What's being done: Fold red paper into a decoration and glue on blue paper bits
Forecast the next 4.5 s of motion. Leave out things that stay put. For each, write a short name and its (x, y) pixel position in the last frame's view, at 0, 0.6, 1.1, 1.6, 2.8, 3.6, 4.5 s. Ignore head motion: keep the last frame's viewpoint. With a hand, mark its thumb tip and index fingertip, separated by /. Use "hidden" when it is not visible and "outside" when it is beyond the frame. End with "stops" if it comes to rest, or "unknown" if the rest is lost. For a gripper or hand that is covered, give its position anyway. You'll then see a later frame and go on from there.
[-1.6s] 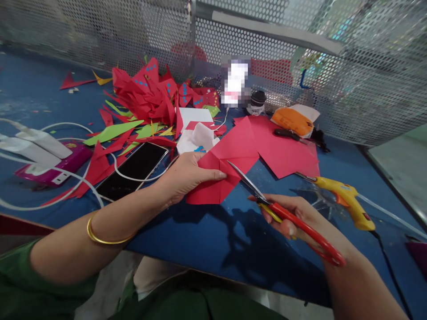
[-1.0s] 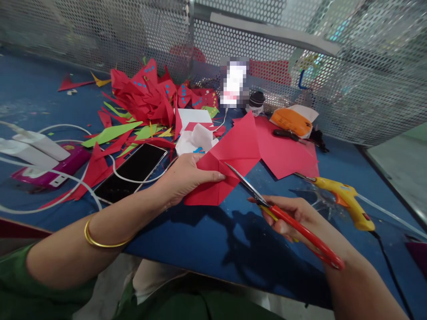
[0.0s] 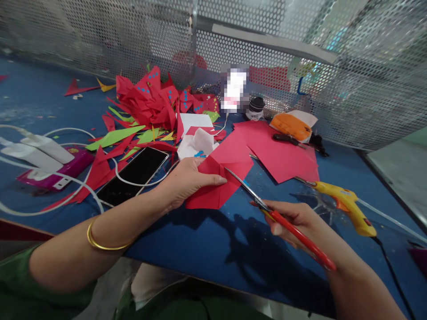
folded red paper: (223, 168) (224, 169) (224, 169) (217, 168) (220, 226) (225, 226) (226, 223)
scissors with red and yellow handles: (270, 212) (270, 213) (270, 213) (289, 193) (272, 187) stops
left hand: (232, 181)/(226, 173) (228, 168)/(224, 167) (229, 168)/(224, 168) (225, 162)/(221, 161) (213, 218)/(213, 209) (229, 222)/(225, 220) (227, 216)/(223, 220)
right hand: (266, 228)/(249, 212) (262, 229)/(249, 203) (262, 229)/(250, 204) (279, 206)/(275, 192) (240, 222)/(237, 220) (242, 217)/(242, 219) (248, 213)/(246, 217)

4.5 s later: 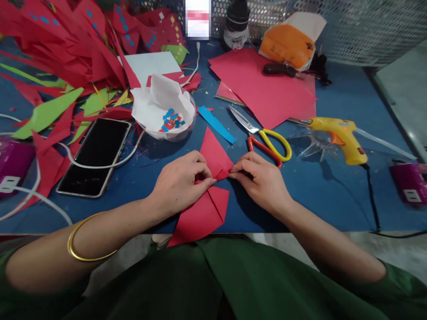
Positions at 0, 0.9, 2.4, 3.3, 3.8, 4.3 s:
left hand: (212, 179)/(208, 183) (211, 184)/(221, 179) (209, 203)/(215, 184) (207, 204)/(215, 184) (207, 204)/(217, 181) (209, 205)/(217, 185)
right hand: (233, 171)/(231, 175) (232, 172)/(234, 175) (220, 215)/(219, 181) (219, 215)/(222, 181) (219, 213)/(222, 176) (210, 221)/(218, 172)

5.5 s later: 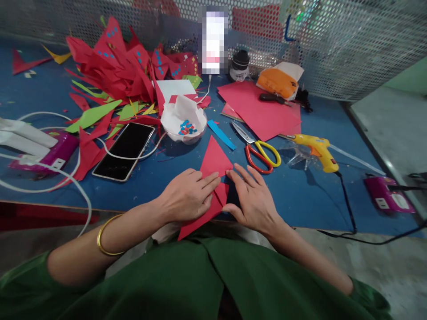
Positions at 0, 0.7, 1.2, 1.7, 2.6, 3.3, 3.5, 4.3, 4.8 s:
folded red paper: (213, 185) (212, 184) (212, 183) (215, 184) (224, 180) (240, 173) (239, 172) (236, 174) (233, 172)
left hand: (212, 193)/(220, 180) (212, 193)/(219, 180) (198, 174)/(205, 161) (205, 176)/(202, 174) (228, 179)/(238, 171) (220, 178)/(225, 175) (223, 179)/(228, 178) (224, 177)/(218, 178) (220, 174)/(217, 176)
right hand: (221, 204)/(226, 173) (215, 200)/(223, 168) (231, 179)/(225, 164) (230, 174)/(221, 164) (251, 170)/(252, 139) (251, 186)/(249, 175) (248, 186)/(248, 175) (239, 174)/(235, 178) (232, 173)/(231, 175)

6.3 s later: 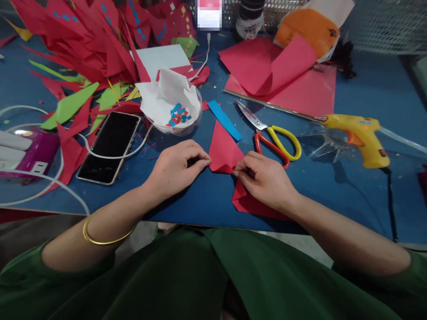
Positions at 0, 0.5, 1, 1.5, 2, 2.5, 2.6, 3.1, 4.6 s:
left hand: (207, 159)/(209, 163) (212, 168)/(213, 170) (215, 167)/(211, 170) (221, 180)/(230, 174) (223, 192)/(232, 176) (220, 194)/(227, 174) (218, 195)/(226, 175) (233, 210)/(236, 175) (222, 202)/(225, 170)
right hand: (238, 171)/(237, 175) (237, 171)/(236, 174) (237, 171)/(240, 174) (241, 168)/(242, 170) (248, 197)/(235, 175) (241, 203)/(234, 176) stops

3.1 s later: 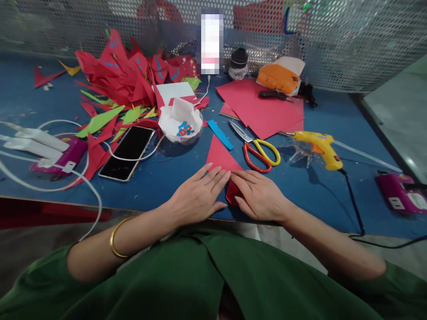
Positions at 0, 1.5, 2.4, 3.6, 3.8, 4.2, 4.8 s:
folded red paper: (230, 173) (229, 174) (228, 173) (236, 177) (236, 177) (235, 176) (237, 156)
left hand: (227, 204)/(229, 175) (218, 196)/(220, 170) (226, 198)/(227, 177) (220, 173)/(216, 171) (219, 172)/(216, 171) (215, 167)/(214, 168) (227, 132)/(229, 116)
right hand: (235, 197)/(229, 177) (235, 195)/(227, 176) (237, 194)/(226, 176) (227, 155)/(223, 147) (227, 158)/(222, 150) (231, 148)/(230, 143) (235, 148)/(237, 145)

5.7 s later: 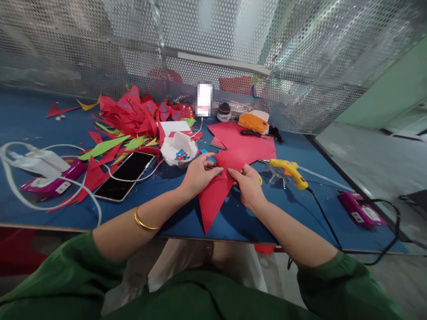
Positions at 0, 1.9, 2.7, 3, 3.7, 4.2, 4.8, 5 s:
yellow hot glue gun: (290, 169) (293, 154) (257, 170) (258, 171) stops
right hand: (228, 168)/(228, 165) (286, 164)/(283, 159) (248, 176)/(252, 178) (249, 177)/(252, 175) (248, 181)/(253, 169) stops

